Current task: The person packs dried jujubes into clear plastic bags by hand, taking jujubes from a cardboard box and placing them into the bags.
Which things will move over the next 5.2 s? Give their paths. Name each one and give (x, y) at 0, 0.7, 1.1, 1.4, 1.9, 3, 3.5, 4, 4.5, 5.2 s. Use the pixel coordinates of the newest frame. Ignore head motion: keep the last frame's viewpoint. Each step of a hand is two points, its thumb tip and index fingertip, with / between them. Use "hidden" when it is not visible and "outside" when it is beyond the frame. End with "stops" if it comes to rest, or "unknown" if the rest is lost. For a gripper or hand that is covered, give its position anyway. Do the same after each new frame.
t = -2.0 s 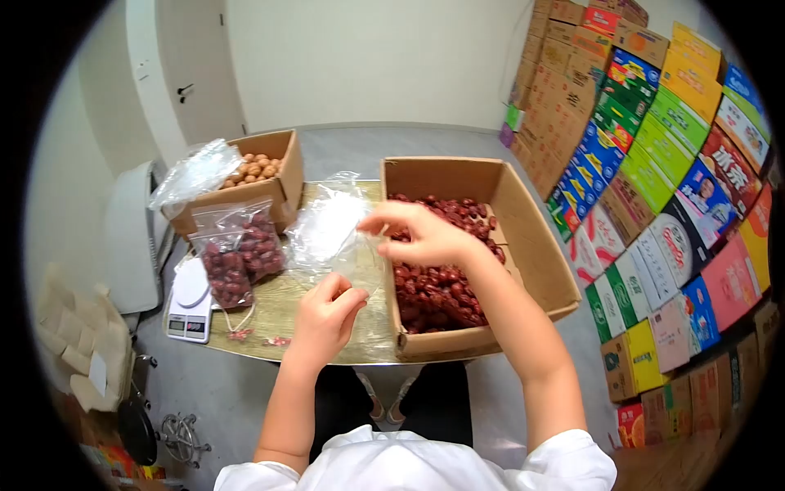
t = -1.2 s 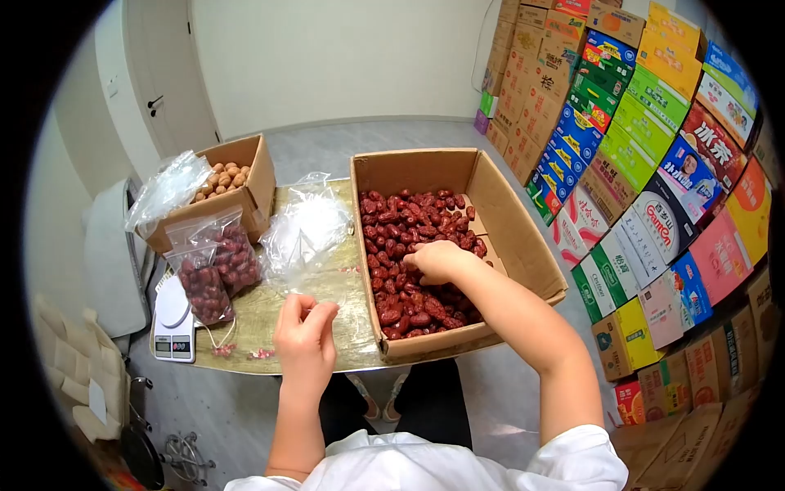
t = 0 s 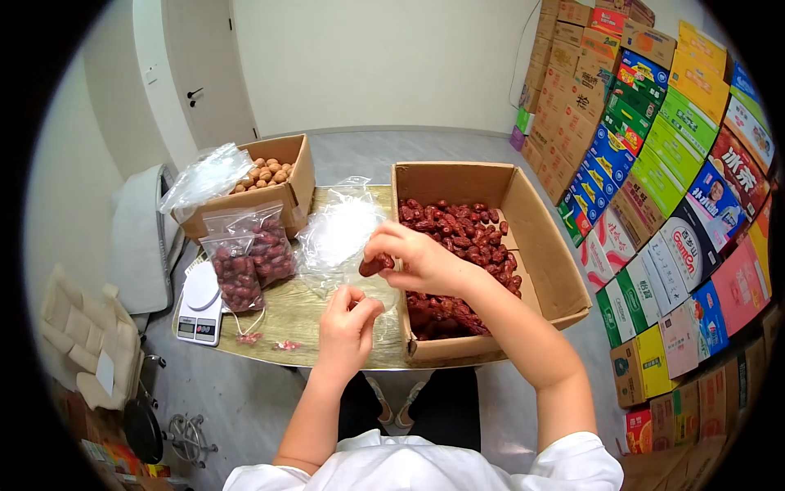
handful of dried red jujubes: hidden hidden hidden hidden hidden hidden hidden hidden (444, 308) (401, 269)
left hand: (371, 312)/(376, 309) (375, 313)/(382, 309) (379, 316)/(384, 310) (380, 317)/(384, 312) (381, 318)/(383, 315) (383, 313)/(387, 307) (372, 315)/(376, 308) (377, 317)/(380, 311) (379, 314)/(382, 309) (386, 316)/(391, 310)
right hand: (388, 275)/(370, 260) (449, 249)/(444, 240) (488, 303)/(478, 271) (493, 303)/(482, 285) (494, 293)/(486, 284) (415, 263)/(408, 245) (439, 309)/(434, 298) (455, 339)/(444, 318) (459, 321)/(447, 314) (401, 279)/(390, 262)

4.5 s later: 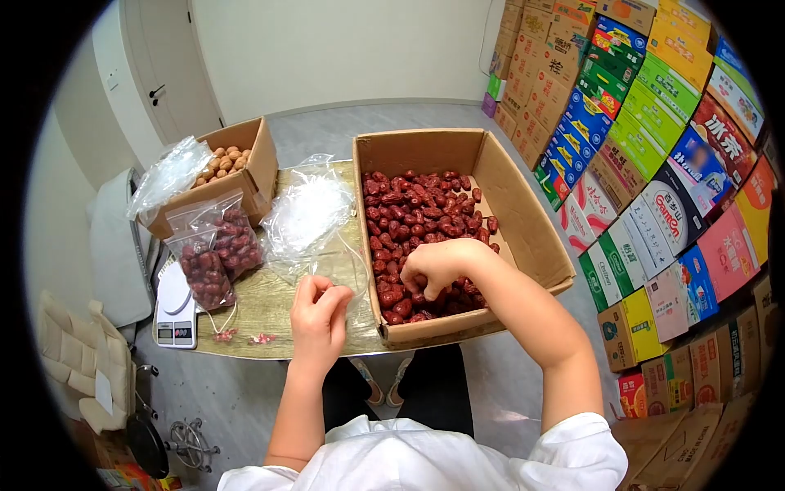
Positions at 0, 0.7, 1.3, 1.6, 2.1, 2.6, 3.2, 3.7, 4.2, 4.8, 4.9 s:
handful of dried red jujubes: (417, 285) (360, 249) hidden hidden hidden hidden hidden hidden hidden hidden hidden
handful of dried red jujubes: hidden hidden hidden hidden hidden hidden (394, 290) (399, 221) hidden hidden hidden
right hand: (434, 298)/(421, 292) (362, 260)/(347, 243) (401, 281)/(394, 265) (410, 310)/(393, 286) (410, 319)/(383, 287) (415, 312)/(384, 289) (406, 308)/(389, 296) (398, 243)/(379, 225) (368, 260)/(347, 240) (430, 287)/(414, 269) (424, 290)/(408, 270)

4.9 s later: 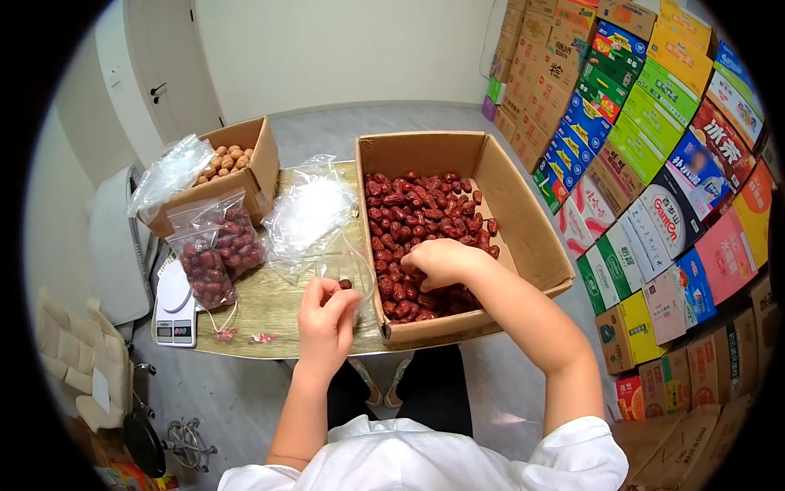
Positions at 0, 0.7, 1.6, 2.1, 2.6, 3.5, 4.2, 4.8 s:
handful of dried red jujubes: hidden hidden hidden hidden (409, 286) (352, 262) hidden hidden
right hand: (426, 291)/(409, 271) (422, 302)/(407, 281) (426, 298)/(402, 287) (430, 301)/(405, 284) (425, 300)/(409, 286) (364, 261)/(354, 230) (397, 282)/(389, 264) (394, 301)/(380, 274)

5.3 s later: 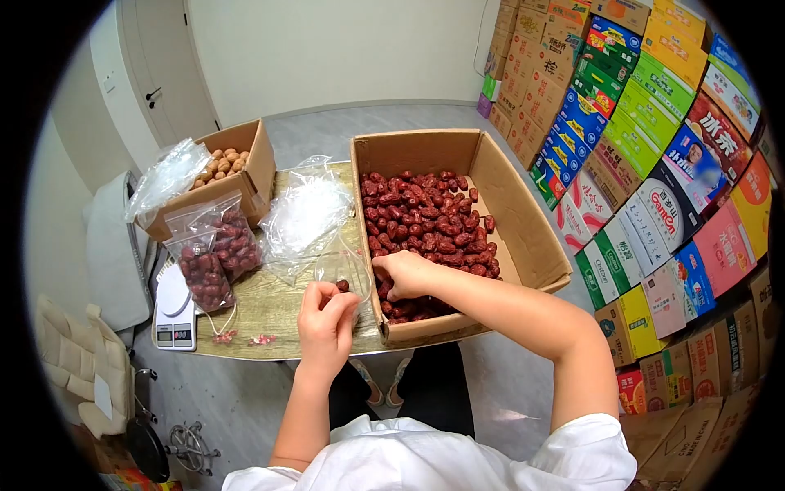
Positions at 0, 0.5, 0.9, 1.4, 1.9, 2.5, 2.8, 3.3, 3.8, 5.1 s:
handful of dried red jujubes: (384, 281) (390, 226) (360, 259) (345, 287) (347, 287) (345, 287) (345, 287) (345, 286) hidden hidden
handful of dried red jujubes: hidden hidden hidden hidden hidden hidden hidden (398, 260) (365, 254) hidden
right hand: (394, 299)/(378, 272) (391, 242)/(392, 220) (366, 272)/(353, 248) (384, 231)/(386, 217) (405, 274)/(404, 257) (407, 292)/(399, 262) (418, 299)/(397, 276) (403, 274)/(395, 252) (369, 274)/(355, 251) (450, 295)/(429, 289)

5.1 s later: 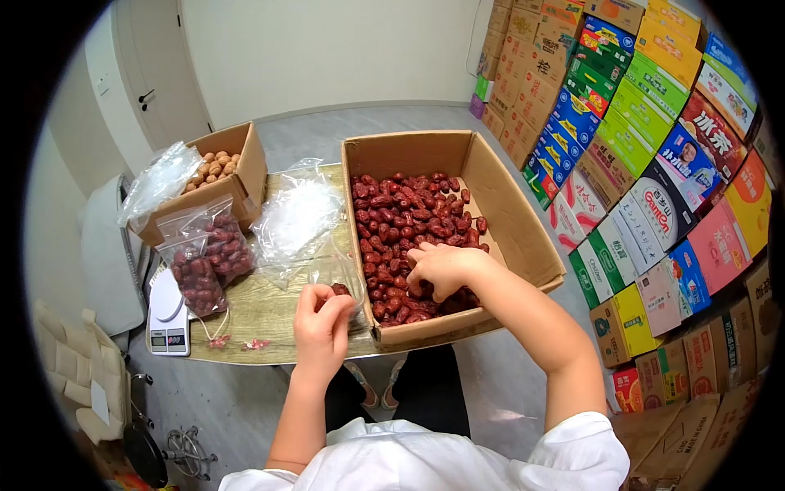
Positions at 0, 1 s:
right hand: (442, 298)/(421, 292) (448, 284)/(434, 276)

